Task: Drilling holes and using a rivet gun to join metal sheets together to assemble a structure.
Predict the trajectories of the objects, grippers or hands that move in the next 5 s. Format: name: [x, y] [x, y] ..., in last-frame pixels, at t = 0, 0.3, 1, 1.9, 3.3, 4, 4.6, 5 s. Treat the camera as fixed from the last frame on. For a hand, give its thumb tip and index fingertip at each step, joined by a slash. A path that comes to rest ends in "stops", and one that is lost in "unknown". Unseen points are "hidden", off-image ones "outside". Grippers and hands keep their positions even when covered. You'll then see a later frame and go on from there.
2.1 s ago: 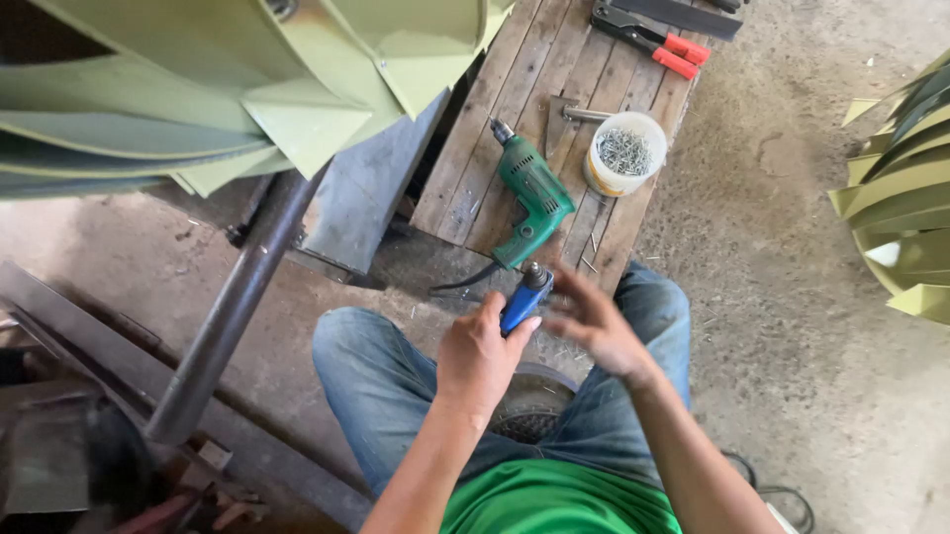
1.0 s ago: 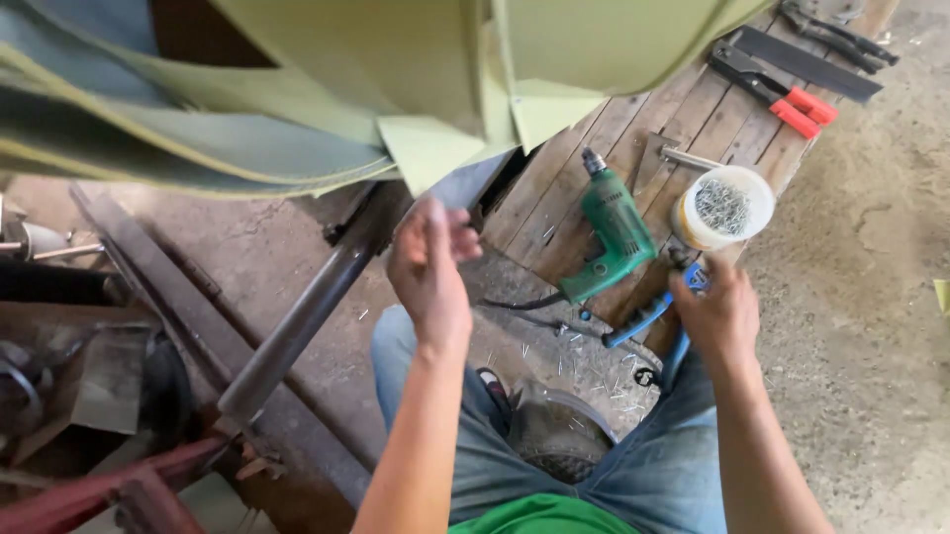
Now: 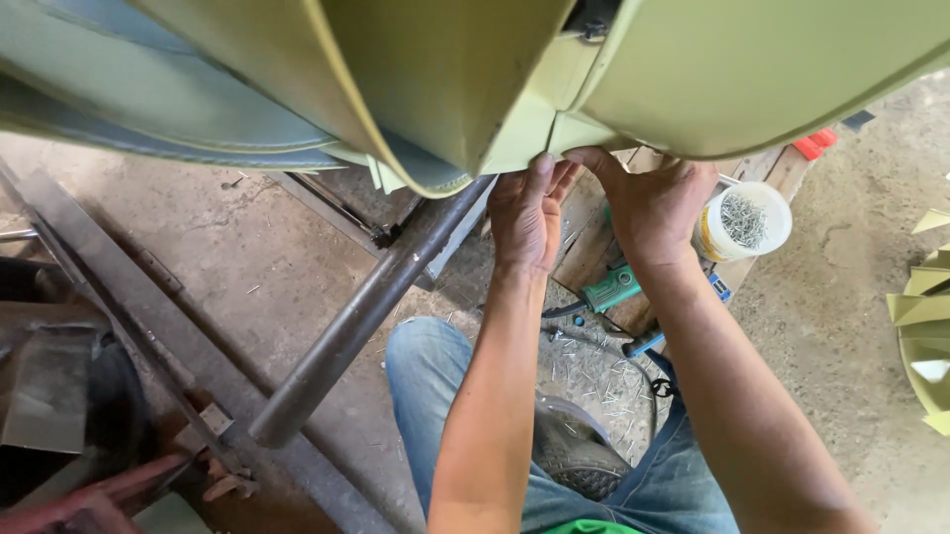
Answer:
green electric drill: [616, 279] [616, 279] [616, 279] [616, 279] [695, 294] [657, 342] [615, 360] [614, 348]
pale green metal turbine ventilator: [468, 77] [466, 87] [470, 93] [461, 101] [435, 72] [441, 62] [457, 74] [448, 78]
left hand: [545, 159]/[542, 136] [551, 181]/[544, 161] [534, 167]/[535, 132] [532, 181]/[530, 164] [535, 159]/[528, 159] [560, 150]/[563, 149] [555, 159]/[558, 152] [552, 164]/[556, 152]
right hand: [575, 153]/[638, 115] [580, 179]/[621, 135] [578, 156]/[632, 122] [569, 158]/[628, 129] [710, 327]/[667, 293] [621, 397]/[701, 334] [564, 401]/[658, 348] [568, 392]/[656, 335]

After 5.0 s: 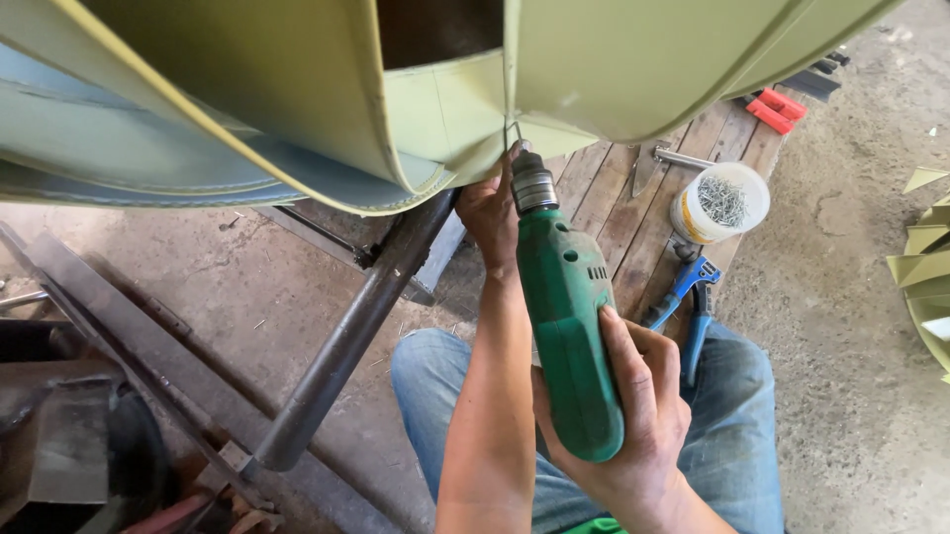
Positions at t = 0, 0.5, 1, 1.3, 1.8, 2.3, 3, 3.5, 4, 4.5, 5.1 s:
blue hand rivet gun: [689, 286] [689, 286] [689, 286] [657, 308] [699, 301] [541, 212] [497, 188] [470, 191] [488, 201] [484, 203] [495, 204]
green electric drill: [567, 323] [634, 358] [612, 224] stops
pale green metal turbine ventilator: [401, 89] [401, 100] [370, 86] [377, 92] [325, 61] [348, 74] [375, 82] [354, 84] stops
left hand: [513, 158]/[515, 147] [517, 159]/[516, 153] [488, 163]/[484, 157] [465, 172]/[464, 163] [474, 146]/[476, 145] [482, 151]/[483, 146] [487, 165]/[495, 171] [526, 169]/[495, 185] [529, 194]/[506, 194] [525, 186]/[506, 196] [530, 186]/[517, 193]
right hand: [539, 374]/[610, 307] [601, 410]/[671, 348] [626, 218]/[603, 214] [628, 266]/[643, 269] [659, 296]/[675, 291] [509, 224]/[543, 196] [509, 215]/[540, 186] [506, 262]/[545, 184] [510, 253]/[524, 215] [514, 264]/[529, 222] [513, 251]/[537, 233]

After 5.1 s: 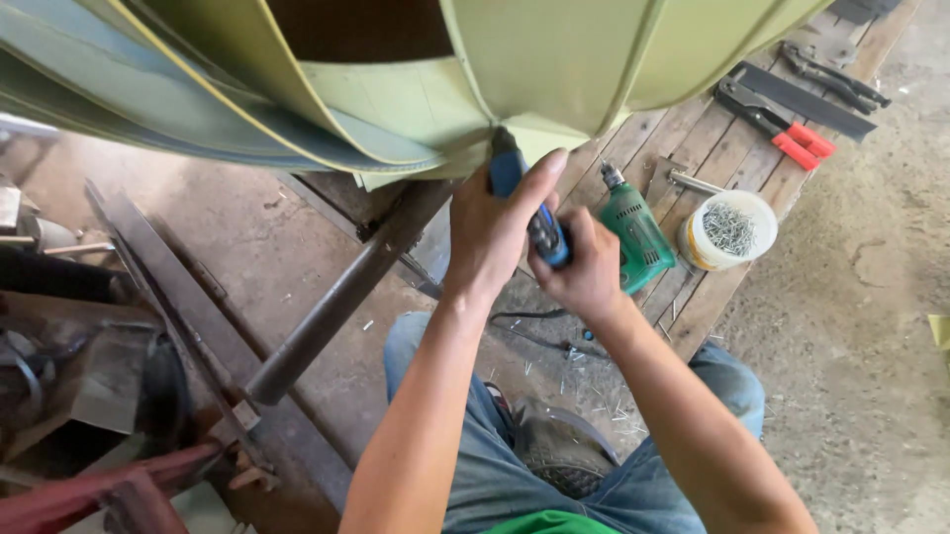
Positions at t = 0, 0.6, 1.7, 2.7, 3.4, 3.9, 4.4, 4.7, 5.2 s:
blue hand rivet gun: [511, 178] [635, 326] [639, 354] [619, 366] [634, 357] [679, 316] [694, 314] [688, 318] [673, 273]
pale green metal turbine ventilator: [401, 77] [401, 77] [401, 77] [401, 77] [401, 77] [401, 77] [374, 95] [386, 92] [394, 95]
small silver blind rivet: hidden [735, 255] [694, 310] [662, 334] [629, 296] [640, 250] hidden hidden hidden
left hand: [550, 173]/[540, 183] [604, 355]/[570, 338] [594, 355]/[565, 349] [587, 363]/[559, 362] [602, 353]/[569, 359] [650, 336]/[628, 333] [446, 181]/[469, 169] [455, 180]/[475, 170] [494, 153]/[500, 144]
right hand: [535, 243]/[559, 228] [731, 257]/[731, 249] [714, 318]/[698, 300] [671, 329]/[668, 334] [650, 344]/[680, 276] [646, 351]/[665, 321] [675, 335]/[685, 327] [669, 301]/[703, 286] [615, 117]/[573, 102]

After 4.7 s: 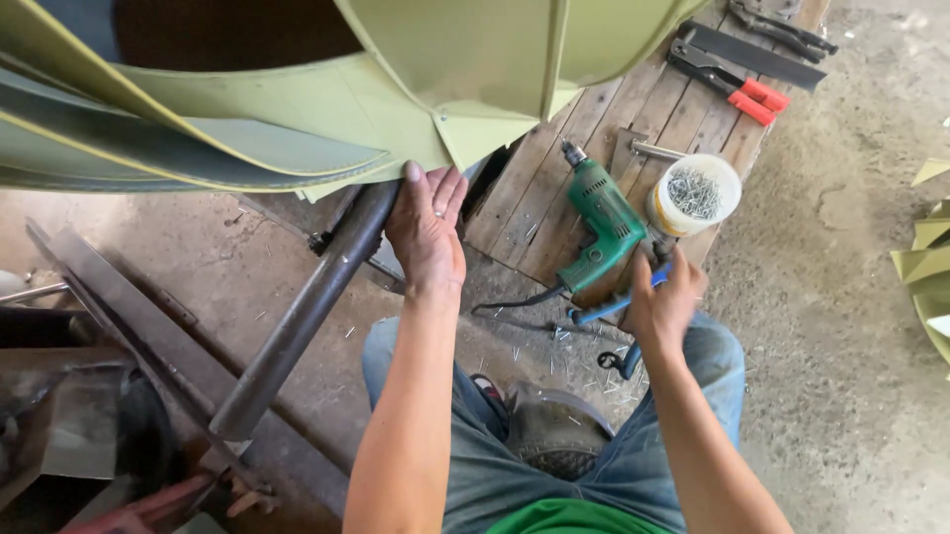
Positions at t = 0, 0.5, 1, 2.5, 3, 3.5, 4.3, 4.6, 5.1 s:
green electric drill: [606, 212] [606, 212] [606, 212] [606, 212] [606, 212] [606, 212] [606, 212] [615, 214] [629, 227]
pale green metal turbine ventilator: [327, 82] [333, 80] [337, 64] [347, 72] [387, 69] [399, 71] [380, 75] [380, 83] [365, 78]
left hand: [405, 165]/[428, 153] [442, 132]/[449, 122] [437, 153]/[440, 144] [467, 178]/[476, 174] [482, 136]/[475, 121] [474, 143]/[476, 122] [476, 137]/[468, 130] [474, 145]/[475, 144] [476, 140]/[475, 139]
right hand: [641, 265]/[673, 247] [563, 82]/[518, 71] [556, 107]/[551, 111] [496, 144]/[513, 91] [498, 125]/[526, 92] [500, 127]/[533, 97] [615, 162]/[656, 150] [595, 241]/[618, 246] [624, 258]/[621, 237]

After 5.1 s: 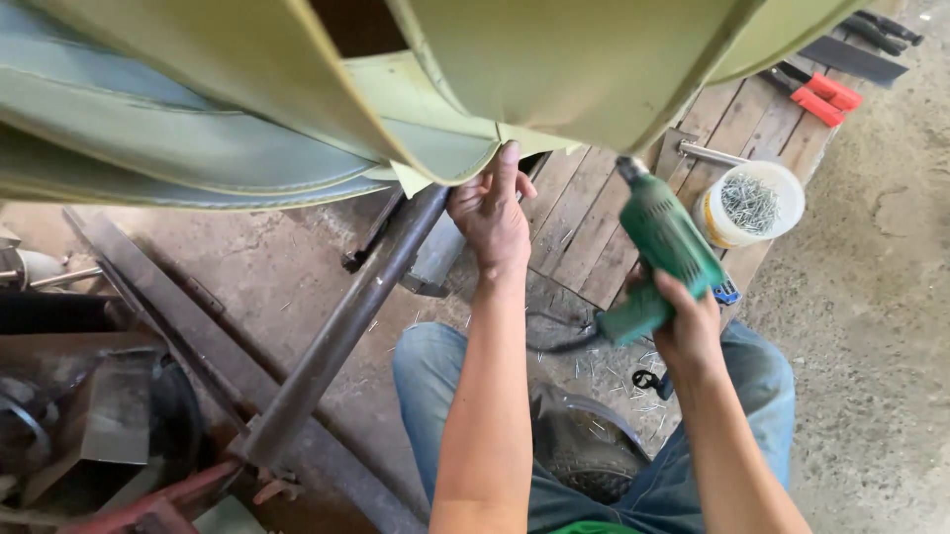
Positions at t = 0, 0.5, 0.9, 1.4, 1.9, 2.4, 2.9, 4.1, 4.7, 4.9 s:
blue hand rivet gun: [723, 295] [723, 295] [723, 295] [723, 295] [723, 295] [723, 295] [723, 295] [550, 197] [517, 190] [500, 184]
green electric drill: [669, 245] [607, 368] [578, 350] [549, 352] [554, 342] [635, 354] [641, 247] [628, 245] stops
pale green metal turbine ventilator: [386, 86] [357, 63] [370, 54] [383, 65] [381, 76] [363, 83] [382, 93] [378, 55] [385, 69] [385, 69]
left hand: [506, 151]/[505, 149] [509, 145]/[510, 137] [506, 150]/[507, 139] [516, 163]/[510, 151] [512, 171]/[498, 147] [507, 153]/[506, 153] [474, 169]/[485, 180] [498, 153]/[493, 133] [482, 200]/[493, 183] [552, 178]/[517, 191]
right hand: [663, 277]/[658, 252] [587, 428]/[663, 341] [553, 408]/[624, 326] [519, 396]/[588, 324] [524, 388]/[591, 312] [624, 402]/[662, 347] [645, 288]/[652, 294] [528, 241]/[544, 213] [522, 240]/[546, 179] [514, 259]/[530, 194]

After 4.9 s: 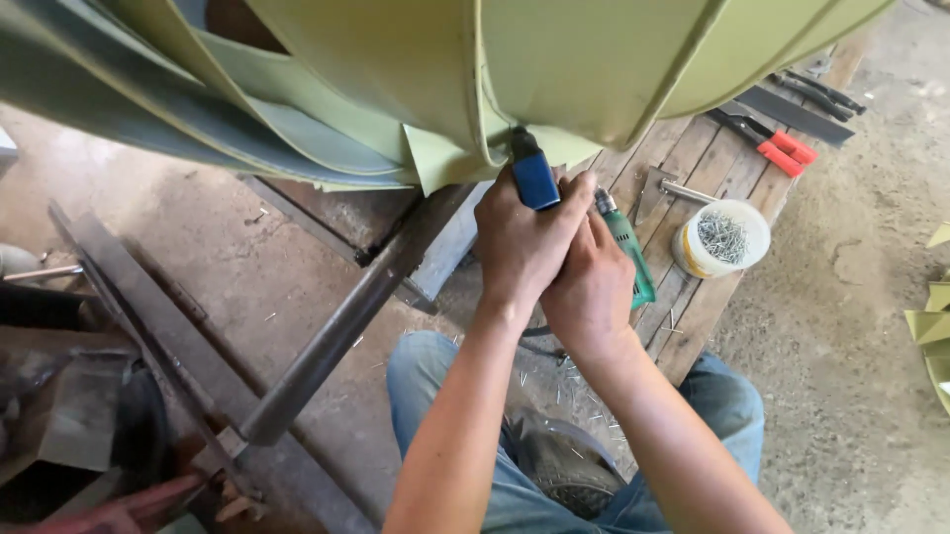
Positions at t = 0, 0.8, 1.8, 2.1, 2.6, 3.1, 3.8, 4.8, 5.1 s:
blue hand rivet gun: [534, 181] [529, 183] [530, 182] [526, 186] [623, 332] [668, 331] [631, 333] [623, 323] [624, 338]
small silver blind rivet: hidden hidden hidden hidden hidden hidden hidden [732, 236] [677, 317]
left hand: [588, 174]/[551, 186] [566, 184]/[558, 188] [567, 182]/[559, 189] [578, 172]/[560, 173] [639, 370]/[605, 355] [661, 349]/[628, 345] [628, 351]/[597, 350] [613, 341]/[585, 337] [608, 351]/[584, 341]
right hand: [542, 249]/[563, 189] [563, 278]/[594, 201] [567, 278]/[603, 194] [555, 251]/[578, 212] [585, 388]/[577, 372] [715, 239]/[717, 229] [708, 229]/[716, 213] [744, 236]/[743, 235] [695, 317]/[698, 312]

